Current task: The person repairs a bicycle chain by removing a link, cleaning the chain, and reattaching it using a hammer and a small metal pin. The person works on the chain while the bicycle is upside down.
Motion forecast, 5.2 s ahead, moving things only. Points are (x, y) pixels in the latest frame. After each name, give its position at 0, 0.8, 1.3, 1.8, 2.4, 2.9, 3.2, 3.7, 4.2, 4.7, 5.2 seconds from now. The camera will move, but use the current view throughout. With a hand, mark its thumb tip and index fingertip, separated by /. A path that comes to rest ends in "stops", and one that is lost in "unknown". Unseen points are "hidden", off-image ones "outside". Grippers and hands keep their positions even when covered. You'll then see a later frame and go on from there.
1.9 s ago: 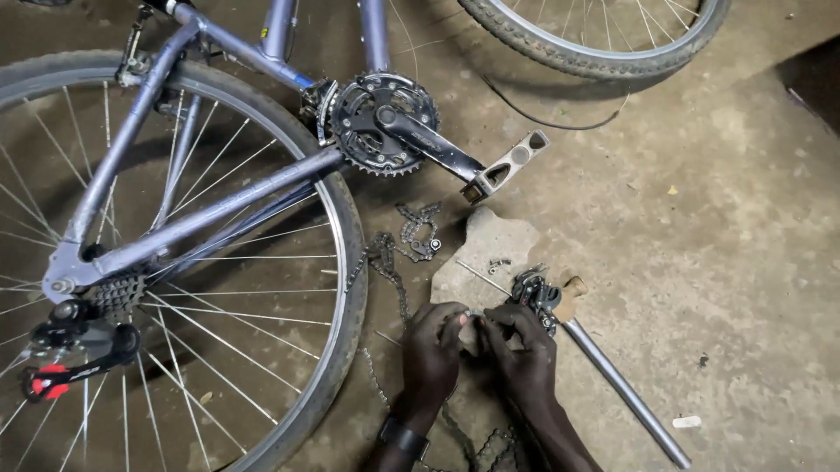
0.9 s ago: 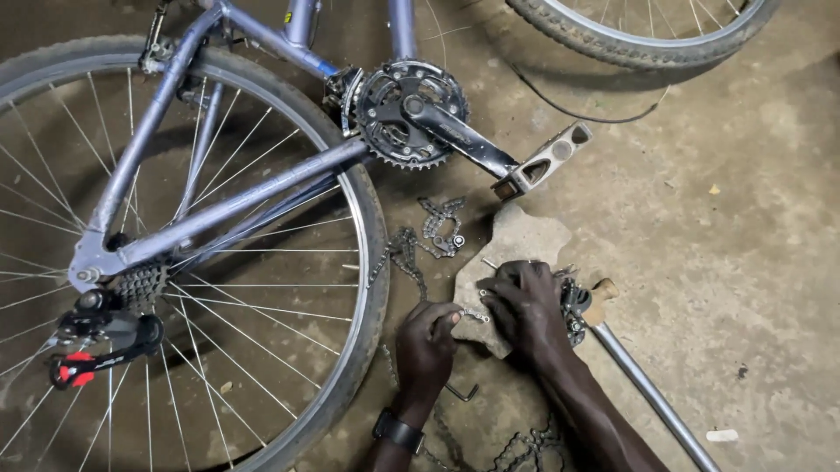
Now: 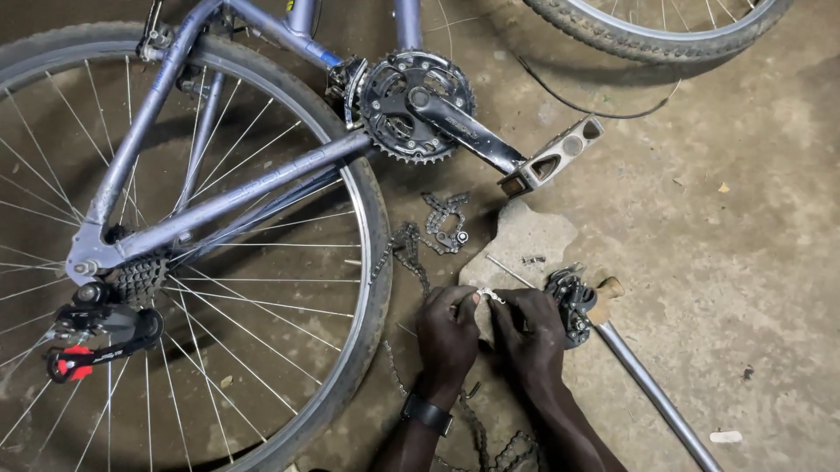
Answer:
claw hammer with steel handle: (633, 363) (633, 363) (643, 369) (684, 358) (560, 340) (575, 337) (561, 341) (563, 339) (567, 349) (596, 351) (664, 334)
long silver bicycle chain: (505, 451) (509, 450) (522, 455) (512, 453) (510, 455) (512, 454) (513, 455) (510, 450) (510, 456) (511, 456) (516, 460)
right hand: (492, 309)/(499, 299) (531, 315)/(538, 298) (614, 345)/(615, 336) (669, 353)/(673, 329) (527, 331)/(529, 302) (539, 320)/(539, 293) (532, 326)/(530, 303) (531, 329)/(524, 301) (535, 338)/(533, 305) (570, 330)/(575, 298) (638, 298)/(649, 285)

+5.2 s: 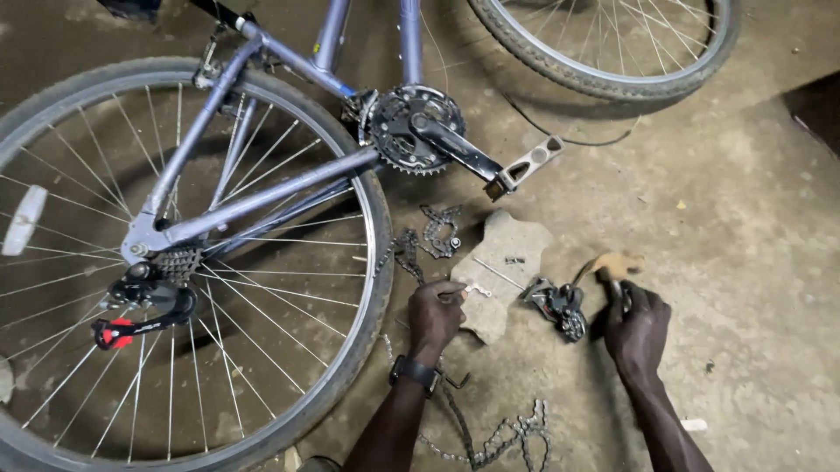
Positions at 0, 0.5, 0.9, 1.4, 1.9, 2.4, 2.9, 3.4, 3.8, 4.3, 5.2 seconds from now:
claw hammer with steel handle: (630, 319) (635, 354) stops
thin metal punch pin: (499, 273) (490, 272) (504, 272) (505, 277) (500, 281) (496, 289) (482, 294) (478, 292) (474, 299) (467, 286) (477, 287)
long silver bicycle chain: (501, 434) (495, 444) (498, 441) (501, 437) (502, 443) (507, 457) outside (502, 466) outside (500, 469) (506, 470)
left hand: (462, 297)/(467, 287) (461, 298)/(464, 289) (457, 308)/(471, 295) (466, 296)/(474, 290) (466, 299)/(476, 292) (465, 305)/(471, 298) (487, 304)/(485, 277) (484, 298)/(486, 290) (477, 295)/(479, 289) (466, 286)/(475, 281) (478, 293)/(486, 288)
right hand: (608, 289)/(617, 278) (499, 283)/(505, 277) (486, 285)/(492, 274) (497, 290)/(500, 282) (495, 294)/(495, 285) (486, 303)/(487, 293) (482, 308)/(478, 298) (593, 318)/(600, 302) (500, 329)/(504, 307) (479, 303)/(481, 296) (485, 305)/(483, 300)

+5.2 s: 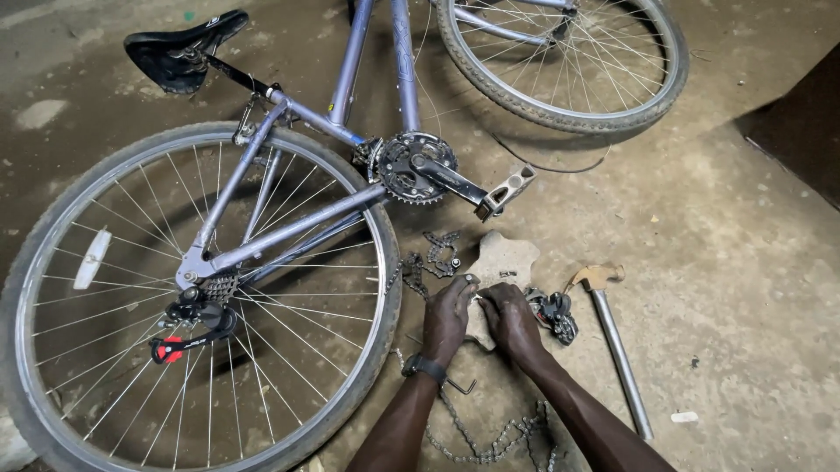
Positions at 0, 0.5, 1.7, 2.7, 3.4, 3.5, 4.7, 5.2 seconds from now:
claw hammer with steel handle: (613, 334) (613, 334) (609, 330) (526, 323) (525, 328) (525, 332) (538, 332) (535, 328)
right hand: (480, 302)/(479, 298) (479, 303)/(479, 296) (572, 289)/(581, 277) (525, 329)/(525, 301) (523, 335)/(523, 318) (523, 336)/(523, 321) (533, 339)/(544, 306) (529, 333)/(535, 298)

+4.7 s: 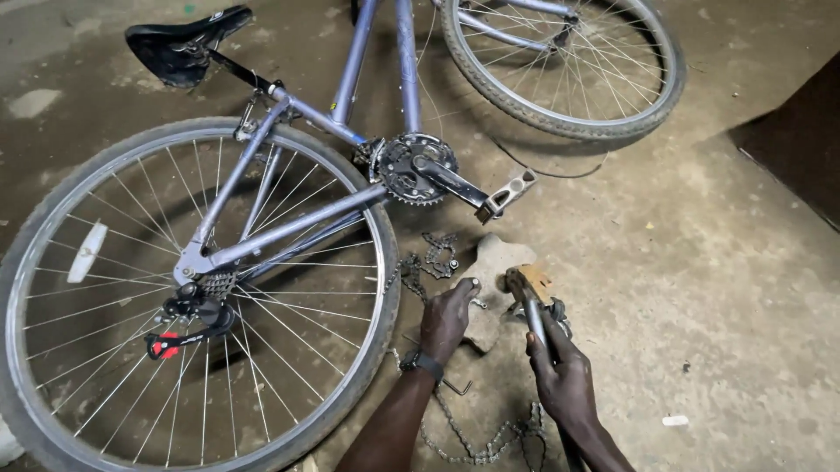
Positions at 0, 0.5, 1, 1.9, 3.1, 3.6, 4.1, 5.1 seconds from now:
claw hammer with steel handle: (539, 338) (537, 334) (533, 349) (531, 354) (616, 365) stops
thin metal punch pin: (475, 285) (477, 291) hidden hidden (464, 283) (448, 290) (463, 304) (481, 339)
left hand: (471, 297)/(474, 284) (467, 304)/(474, 289) (469, 304)/(479, 293) (464, 301)/(475, 294) (465, 295)/(469, 287) (445, 290)/(450, 285) (465, 305)/(471, 308) (490, 331)/(494, 341)
right hand: (533, 345)/(543, 313) (529, 338)/(535, 305) (527, 354)/(532, 321) (526, 361)/(525, 348) (562, 333)/(566, 313) (475, 311)/(478, 307) (487, 319)/(487, 316) (510, 365)/(510, 358)

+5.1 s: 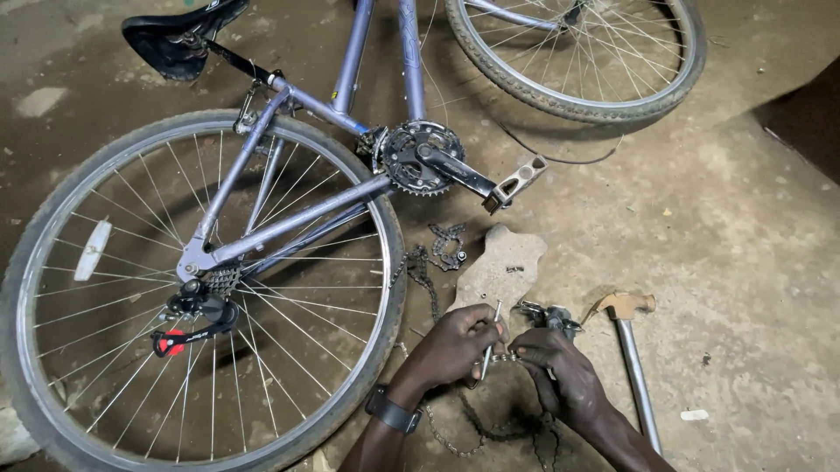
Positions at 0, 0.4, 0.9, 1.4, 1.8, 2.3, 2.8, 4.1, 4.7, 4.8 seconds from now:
thin metal punch pin: (491, 338) (506, 329) (503, 334) (463, 322) (477, 315) (505, 336) (516, 356) (485, 379) stops
long silver bicycle chain: (505, 433) (509, 430) (508, 428) (500, 431) (507, 430) (515, 430) (529, 429) stops
short dark bicycle chain: (417, 264) (417, 264) (417, 264) (417, 264) (417, 264) (417, 264) (417, 264) (417, 264) (390, 254) (384, 259)
small chain link piece: hidden hidden hidden (538, 339) (500, 330) (516, 313) (514, 309) hidden (411, 267) (412, 272)
left hand: (500, 330)/(504, 339) (506, 342)/(507, 335) (507, 352)/(505, 348) (467, 332)/(470, 329) (474, 331)/(483, 322) (506, 354)/(509, 342) (515, 370)/(519, 353) (443, 246)/(450, 243) (393, 245)/(403, 241) (394, 246)/(403, 249)
right hand: (521, 365)/(522, 358) (525, 354)/(522, 333) (527, 352)/(523, 358) (557, 340)/(542, 344) (515, 333)/(502, 326) (522, 326)/(514, 311) (520, 314)/(513, 303) (469, 268)/(463, 261) (400, 278)/(410, 264) (402, 282)/(411, 269)

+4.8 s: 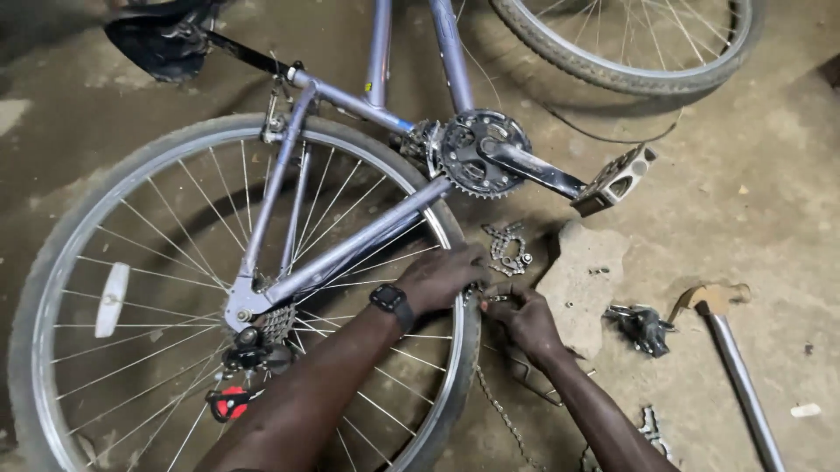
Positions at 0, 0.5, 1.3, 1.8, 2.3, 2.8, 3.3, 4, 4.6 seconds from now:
short dark bicycle chain: (472, 291) (476, 298) (523, 294) (596, 310) (619, 350) (619, 357) (593, 336) (563, 393) (579, 330)
small chain link piece: (493, 296) (503, 302) (564, 285) (647, 280) (643, 322) (636, 341) (659, 303) (613, 285) (607, 295)
left hand: (479, 273)/(483, 273) (465, 286)/(482, 282) (538, 259)/(537, 239) (636, 298)/(635, 284) (622, 343)/(623, 333) (607, 350)/(609, 341) (614, 324)/(620, 312) (587, 297)/(590, 285) (578, 317)/(588, 298)
right hand: (486, 310)/(491, 293) (499, 318)/(502, 298) (569, 291)/(560, 274) (658, 284)/(656, 261) (658, 334)/(648, 316) (648, 350)/(642, 330) (670, 318)/(661, 291) (636, 291)/(618, 276) (626, 294)/(606, 288)

